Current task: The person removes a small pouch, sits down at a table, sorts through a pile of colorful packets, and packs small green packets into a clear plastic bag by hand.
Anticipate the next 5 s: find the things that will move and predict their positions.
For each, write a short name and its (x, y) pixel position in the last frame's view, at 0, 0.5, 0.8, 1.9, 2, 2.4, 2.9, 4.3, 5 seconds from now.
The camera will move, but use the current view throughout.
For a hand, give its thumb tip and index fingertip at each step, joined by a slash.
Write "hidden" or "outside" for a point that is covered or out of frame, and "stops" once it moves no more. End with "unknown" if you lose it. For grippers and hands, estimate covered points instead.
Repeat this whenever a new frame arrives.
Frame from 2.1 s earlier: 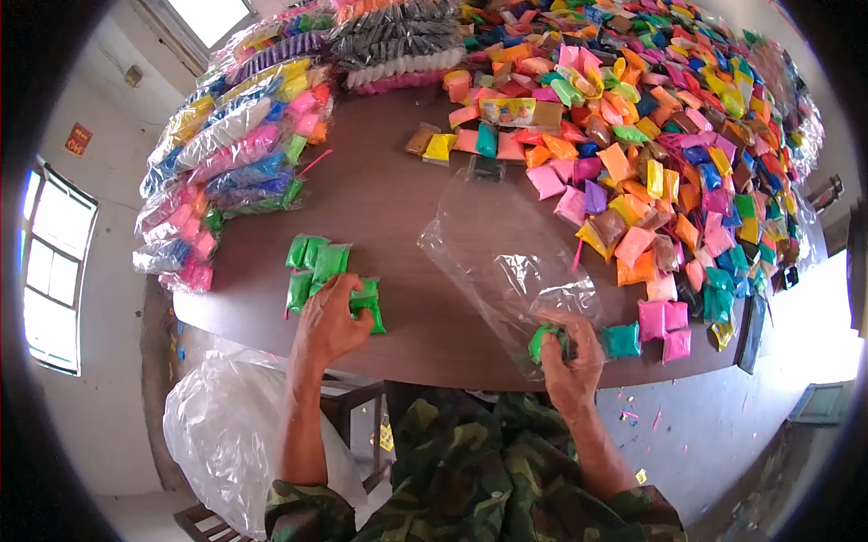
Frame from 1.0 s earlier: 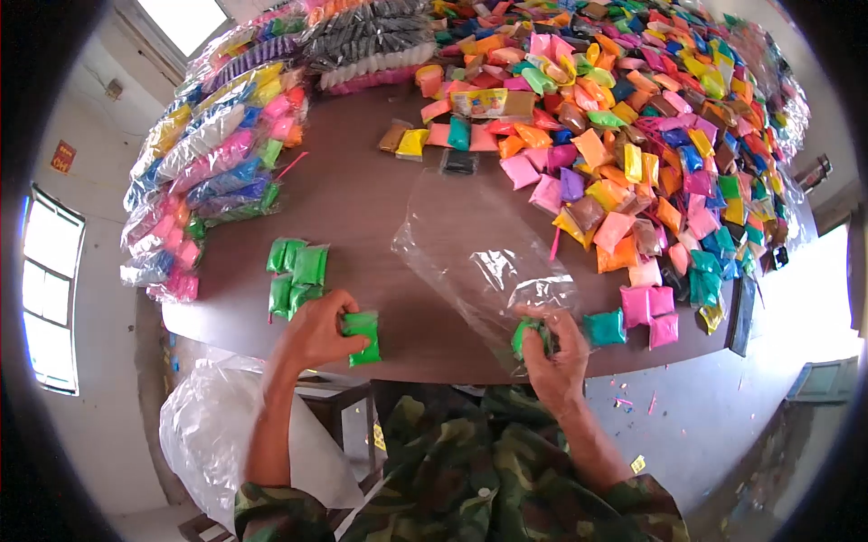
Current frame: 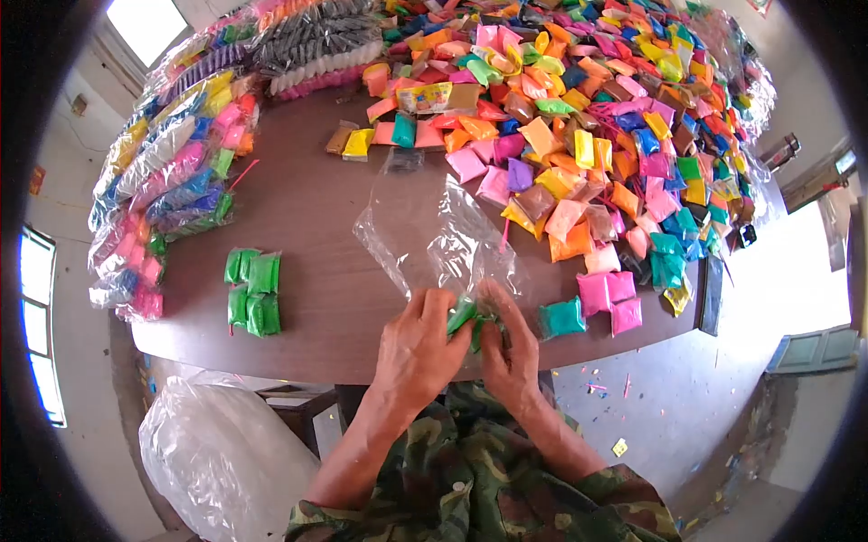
pair of green packets: (263, 314) (263, 314) (263, 314) (263, 314) (263, 314) (271, 312) (284, 312) (433, 272) (425, 295)
left hand: (466, 325)/(448, 306) (457, 333)/(451, 299) (454, 330)/(447, 301) (391, 330)/(372, 299) (321, 322)/(303, 303) (275, 327)/(255, 318) (295, 319)/(277, 316) (439, 282)/(413, 259) (423, 312)/(428, 262)
right hand: (487, 325)/(491, 288) (482, 326)/(479, 289) (479, 326)/(474, 292) (464, 317)/(465, 292) stops

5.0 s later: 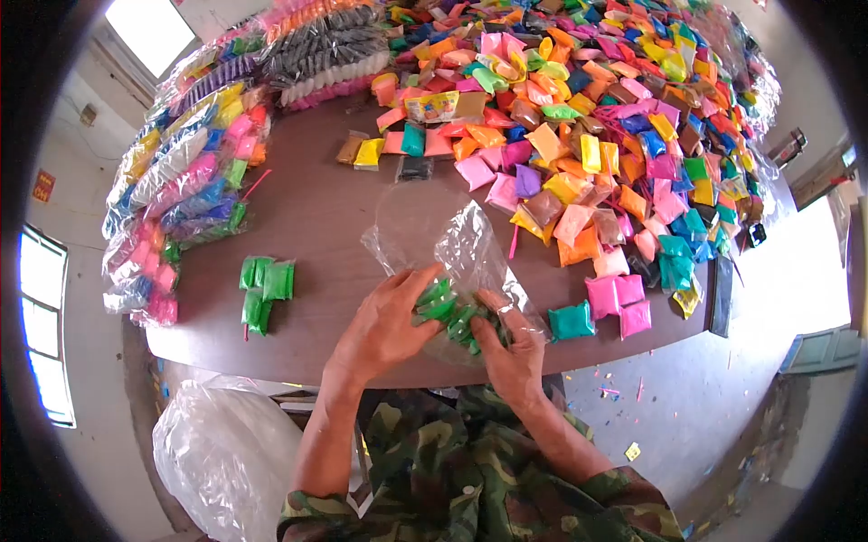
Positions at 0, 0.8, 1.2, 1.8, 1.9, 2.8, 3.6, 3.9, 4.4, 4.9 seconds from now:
pair of green packets: (278, 280) (278, 280) (278, 280) (278, 280) (276, 281) (332, 309) (371, 274) (431, 265) (441, 273) (433, 284)
left hand: (433, 317)/(438, 268) (435, 317)/(438, 268) (434, 317)/(446, 271) (269, 302)/(258, 290) (269, 290)/(260, 284) (328, 319)/(305, 289) (376, 292)/(350, 263) (437, 277)/(413, 244) (427, 279)/(423, 254) (413, 300)/(414, 259)

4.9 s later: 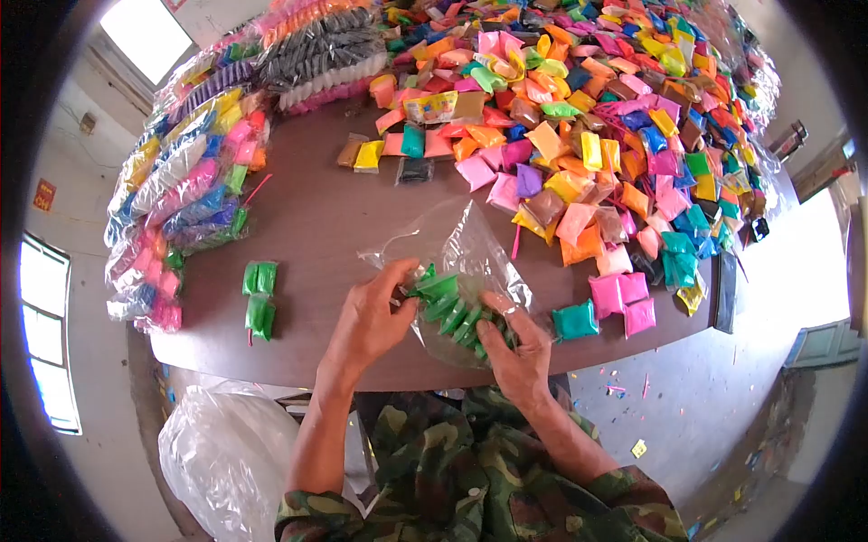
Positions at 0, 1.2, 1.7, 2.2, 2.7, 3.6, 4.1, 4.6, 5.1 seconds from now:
pair of green packets: (259, 317) (259, 317) (259, 317) (259, 317) (259, 317) (272, 335) (278, 343) (278, 360) (399, 247)
left hand: (416, 303)/(415, 262) (429, 289)/(423, 270) (447, 343)/(421, 267) (464, 313)/(428, 271) (366, 298)/(339, 275) (269, 339)/(255, 325) (276, 348)/(253, 319) (282, 359)/(266, 347) (384, 253)/(377, 235)
right hand: (482, 326)/(487, 299) (481, 329)/(484, 301) (488, 323)/(488, 300) (471, 347)/(486, 305) (480, 341)/(491, 305) (492, 341)/(495, 310) (492, 341)/(496, 312) (494, 341)/(498, 313) (485, 343)/(495, 314)

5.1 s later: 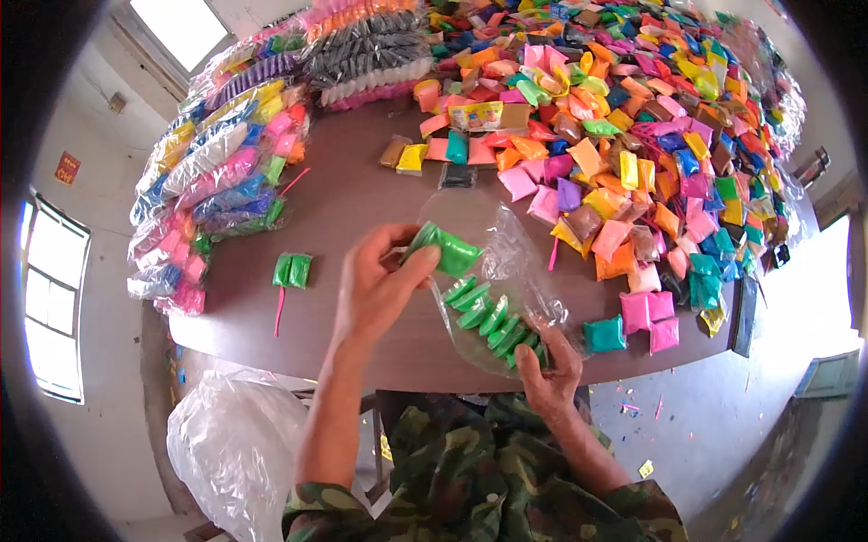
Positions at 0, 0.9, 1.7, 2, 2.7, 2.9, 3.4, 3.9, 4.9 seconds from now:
pair of green packets: (446, 251) (434, 244) (447, 275) (449, 277) (445, 274) (445, 273) (445, 272) (445, 271) hidden
pair of green packets: (292, 270) (292, 270) (292, 270) (292, 270) (294, 269) (293, 268) (300, 272) (318, 285) (420, 235)
left hand: (433, 255)/(425, 237) (426, 242)/(415, 239) (454, 275)/(437, 268) (450, 276)/(435, 268) (283, 261)/(274, 258) (285, 263)/(274, 259) (298, 261)/(290, 264) (329, 284)/(319, 267) (426, 241)/(405, 223)

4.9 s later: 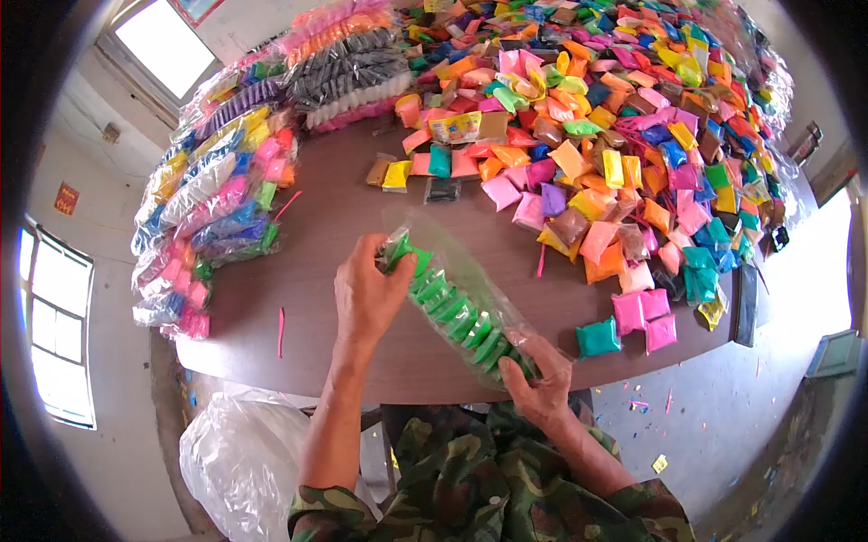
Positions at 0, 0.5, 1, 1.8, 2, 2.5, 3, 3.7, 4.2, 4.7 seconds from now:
clear plastic bag: (461, 301) (465, 309) (456, 312) (459, 306) (461, 304) (447, 309) (449, 323) (460, 328) (455, 327) (452, 324)
pair of green packets: (404, 253) (407, 273) (409, 278) (406, 276) (406, 273) (381, 310) (377, 315) hidden hidden hidden
left hand: (410, 258)/(389, 243) (420, 284)/(400, 254) (421, 290)/(400, 261) (398, 285)/(382, 254) (396, 281)/(391, 259) (366, 307)/(365, 306) (354, 301)/(358, 310) (351, 306)/(361, 313) stops
right hand: (504, 363)/(513, 336) (504, 363)/(513, 336) (504, 363)/(511, 340) (514, 355)/(517, 337) (519, 352)/(518, 335) (520, 319)/(515, 301) (534, 326)/(532, 306) (371, 341)/(359, 317) (374, 332)/(369, 321) (370, 336)/(368, 317)

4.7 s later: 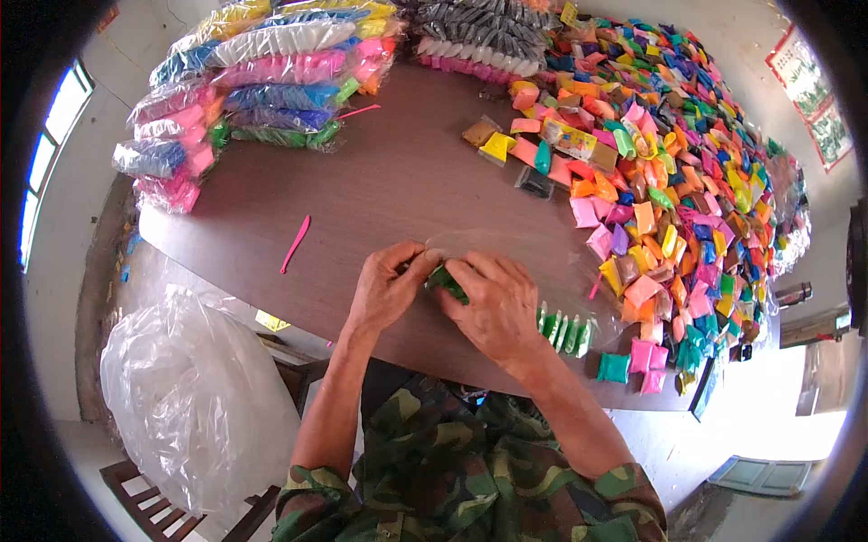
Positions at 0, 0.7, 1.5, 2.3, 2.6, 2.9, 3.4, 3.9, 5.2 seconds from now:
clear plastic bag: (529, 312) (529, 310) (516, 300) (512, 298) (515, 295) (515, 299) (515, 293) (521, 299) (519, 303)
pair of green packets: hidden hidden (443, 275) (445, 276) (451, 276) (452, 276) (452, 275) (452, 286) (439, 302)
left hand: (432, 256)/(432, 264) (429, 252)/(428, 258) (421, 251)/(426, 259) (416, 252)/(421, 259) (417, 259)/(420, 258) (421, 300)/(416, 260) (489, 350)/(507, 338) (508, 334)/(513, 328) (509, 317)/(526, 304)
right hand: (445, 293)/(456, 272) (450, 290)/(448, 276) (463, 302)/(472, 290) (524, 321)/(533, 300) (550, 347)/(564, 329) (588, 367)/(600, 350) (565, 352)/(578, 339) (580, 341)/(590, 331) (538, 338)/(548, 318)

